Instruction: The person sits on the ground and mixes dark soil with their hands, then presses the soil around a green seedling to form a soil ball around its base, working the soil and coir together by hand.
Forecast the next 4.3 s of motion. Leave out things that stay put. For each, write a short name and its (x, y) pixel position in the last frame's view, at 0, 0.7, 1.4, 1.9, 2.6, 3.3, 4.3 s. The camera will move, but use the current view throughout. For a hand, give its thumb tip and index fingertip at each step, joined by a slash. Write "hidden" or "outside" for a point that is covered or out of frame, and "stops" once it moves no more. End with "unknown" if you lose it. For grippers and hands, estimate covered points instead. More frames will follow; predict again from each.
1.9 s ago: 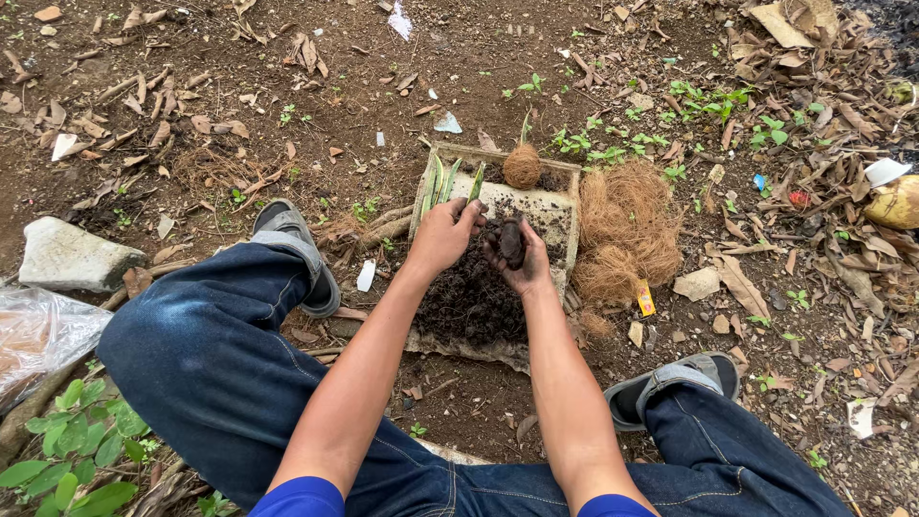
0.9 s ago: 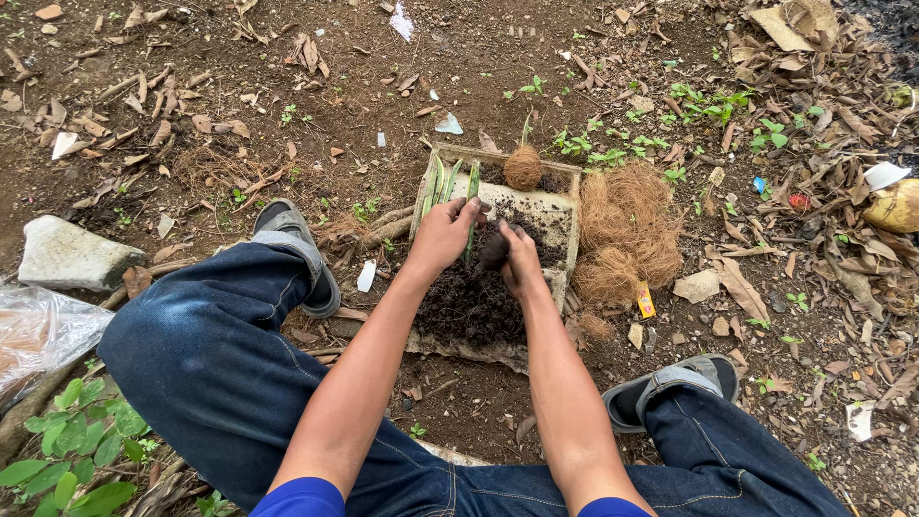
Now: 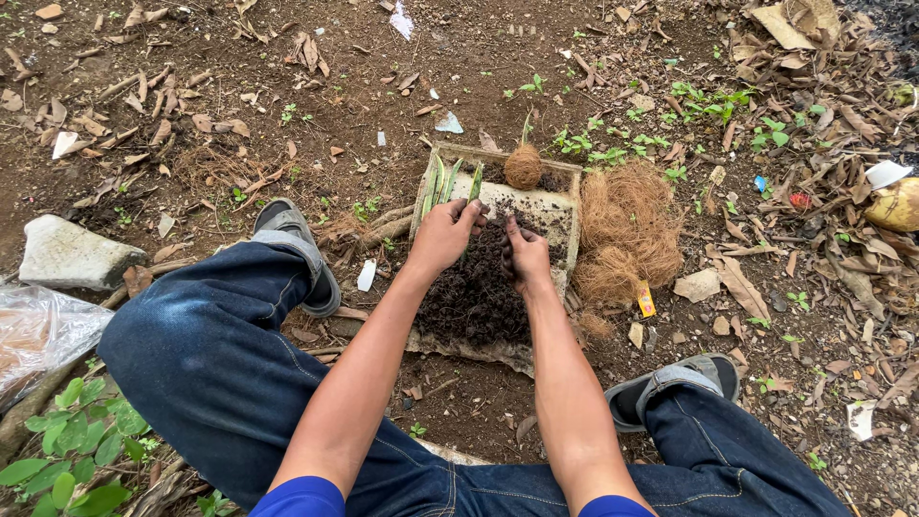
green leaf seedling: (475, 187) (467, 194) (473, 190) (477, 185) (461, 175) (470, 188) (444, 198)
dark soil ball: (508, 250) (484, 241) (481, 229) (481, 225) (469, 221) (476, 227) (463, 228)
left hand: (477, 204)/(481, 212) (475, 192)/(471, 189) (473, 206)/(479, 210) (474, 203)/(482, 200) (463, 199)/(472, 196) (470, 211)/(465, 210) (463, 210)/(465, 205)
right hand: (509, 212)/(505, 241) (478, 223)/(464, 211) (458, 239)/(457, 214) (461, 229)/(459, 214) (456, 224)/(460, 201) (469, 231)/(470, 221) (459, 233)/(459, 219)

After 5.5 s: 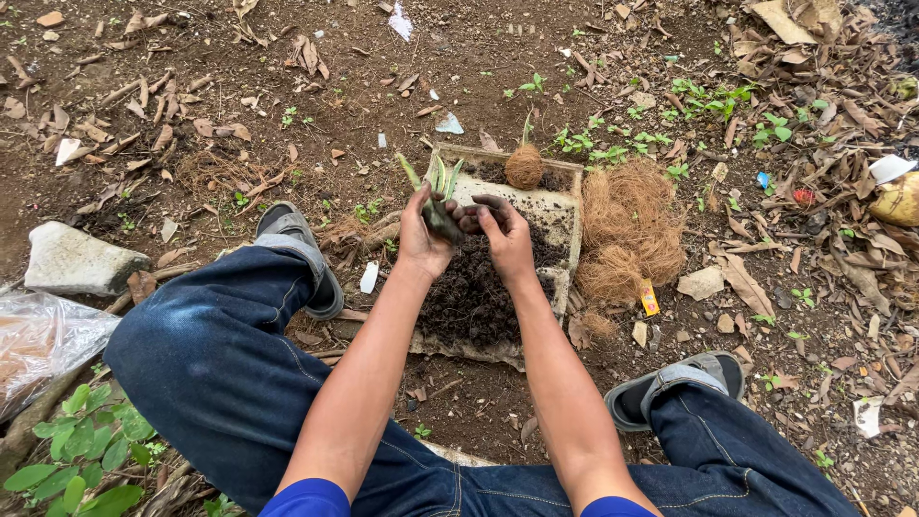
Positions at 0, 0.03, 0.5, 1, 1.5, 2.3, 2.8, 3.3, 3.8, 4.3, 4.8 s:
green leaf seedling: (416, 181) (416, 181) (427, 183) (420, 167) (405, 169) (415, 176) (409, 174) (466, 196) (475, 207) (447, 190) (432, 195)
dark soil ball: (442, 220) (443, 218) (446, 219) (455, 214) (452, 216) (455, 226) (444, 218) (479, 231) (486, 235) (482, 234) (474, 235)
left hand: (426, 185)/(437, 198) (427, 185)/(438, 194) (436, 181)/(450, 184) (436, 182)/(446, 182) (433, 189)/(434, 188) (439, 186)/(448, 189) (442, 184)/(451, 180) (450, 190)/(492, 213) (471, 208)/(496, 227) (470, 193)/(490, 214) (473, 202)/(477, 209)
right hand: (480, 210)/(474, 200) (479, 212)/(474, 200) (456, 235)/(456, 199) (465, 217)/(455, 212) (453, 219)/(453, 207) (445, 224)/(446, 211) (495, 199)/(489, 191) (515, 206)/(496, 183) (510, 215)/(485, 214) (524, 202)/(501, 175) (521, 195)/(492, 182)

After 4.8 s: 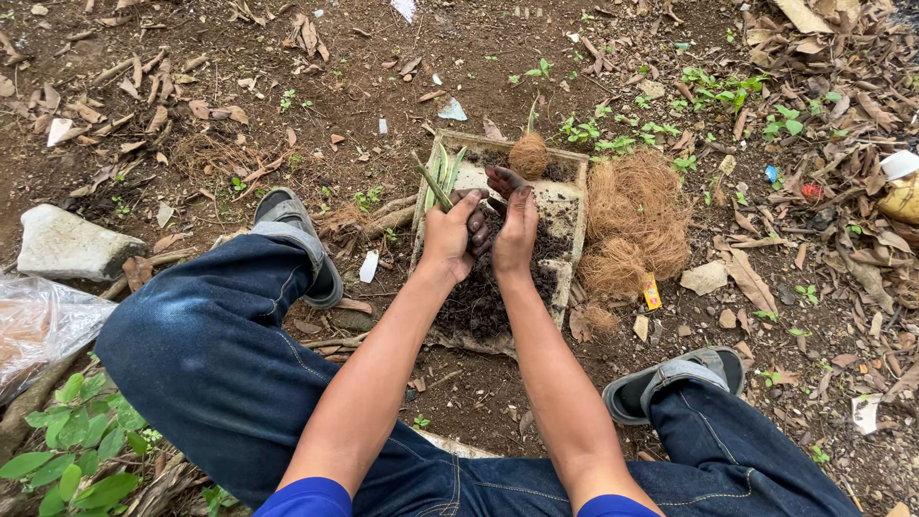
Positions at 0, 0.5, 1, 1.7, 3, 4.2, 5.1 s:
green leaf seedling: (434, 184) (414, 164) (409, 164) (404, 165) (405, 160) (413, 163) (403, 164)
dark soil ball: (477, 225) (464, 191) (461, 185) (452, 181) (437, 183) (444, 187) (434, 189)
left hand: (476, 191)/(480, 199) (450, 175)/(454, 166) (448, 177)/(448, 165) (424, 166)/(448, 164) (413, 167)/(439, 159) (420, 171)/(445, 167) (410, 172)/(435, 170)
right hand: (525, 186)/(496, 172) (511, 182)/(505, 174) (479, 196)/(490, 184) (496, 189)/(497, 181) (484, 199)/(490, 186) (469, 204)/(474, 187) (469, 217)/(470, 201)

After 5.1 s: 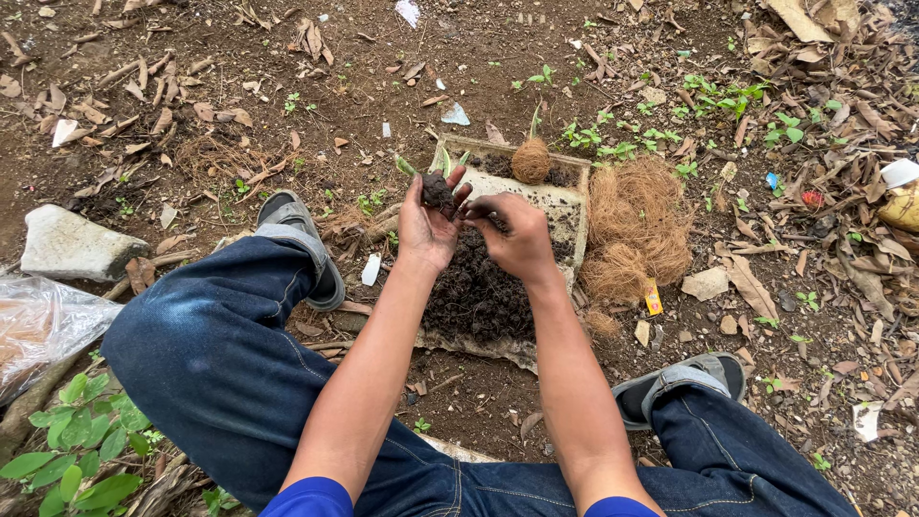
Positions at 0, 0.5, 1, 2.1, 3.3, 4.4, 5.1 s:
green leaf seedling: (406, 168) (438, 172) (453, 187) (485, 191) (494, 194) (495, 182) (482, 205)
dark soil ball: (437, 192) (454, 214) (474, 221) (489, 241) (500, 228) (503, 232) (491, 237)
left hand: (414, 176)/(438, 174) (447, 176)/(462, 186) (462, 191)/(478, 196) (492, 220)/(506, 239) (506, 216)/(512, 212) (508, 209)/(512, 221) (497, 226)/(504, 225)
right hand: (472, 221)/(473, 206) (635, 179)/(645, 184) (523, 195)/(512, 171) (489, 220)/(487, 205) (513, 203)/(513, 192) (543, 193)/(521, 183) (518, 214)/(506, 197)

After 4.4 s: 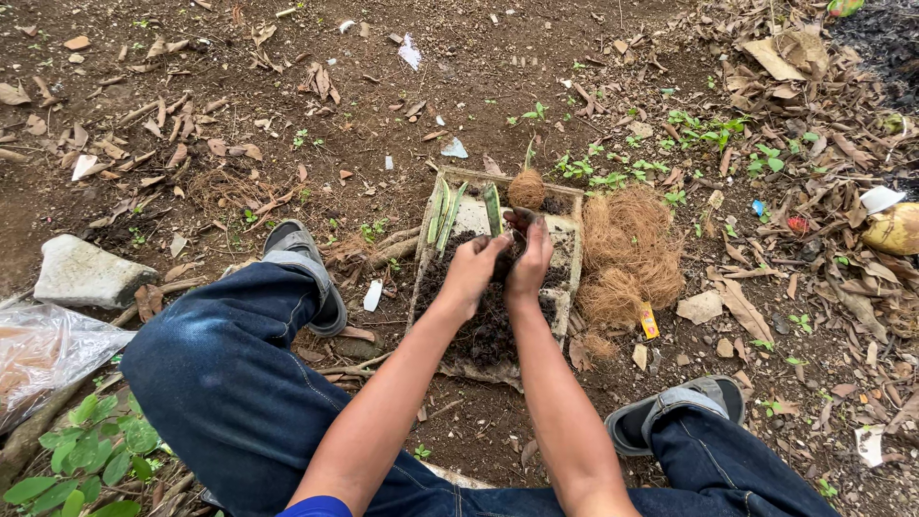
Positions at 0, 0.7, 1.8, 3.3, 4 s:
green leaf seedling: (492, 211) (480, 232) (475, 228) (513, 217) (511, 230)
left hand: (505, 236)/(509, 248) (495, 252)/(501, 252) (488, 247)/(493, 252) (500, 248)/(515, 252) (483, 251)/(500, 262)
right hand: (538, 221)/(517, 212) (514, 240)/(503, 224) (544, 224)/(526, 220) (552, 222)/(533, 213) (529, 230)/(527, 216)

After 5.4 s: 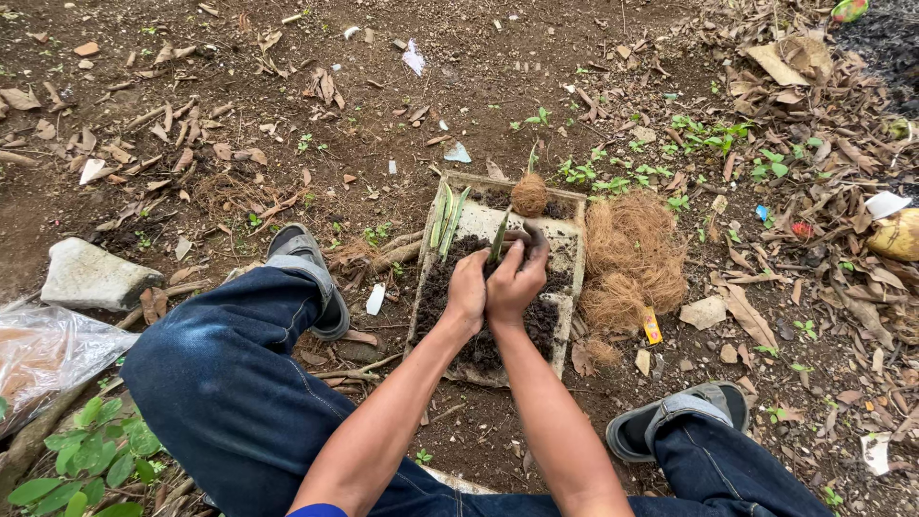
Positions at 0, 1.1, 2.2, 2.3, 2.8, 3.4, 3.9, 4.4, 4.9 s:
green leaf seedling: (500, 237) (489, 218) (509, 204) (496, 197) (514, 229) (523, 221) (508, 219) (508, 249) (461, 223)
dark soil ball: (492, 267) (492, 264) (512, 257) (502, 251) (503, 260) (508, 264) (498, 258) (502, 271) (495, 260)
left hand: (482, 252)/(503, 260) (489, 240)/(503, 253) (503, 230)/(522, 236) (481, 220)/(512, 230) (487, 233)/(515, 260) (514, 251)/(514, 241) (474, 228)/(511, 225) (486, 248)/(512, 235) (480, 238)/(494, 237)
right hand: (519, 245)/(524, 224) (514, 245)/(498, 230) (552, 222)/(534, 206) (574, 215)/(549, 201) (536, 218)/(523, 208) (539, 217)/(515, 224) (546, 211)/(519, 216) (533, 231)/(518, 234) (565, 216)/(536, 217)

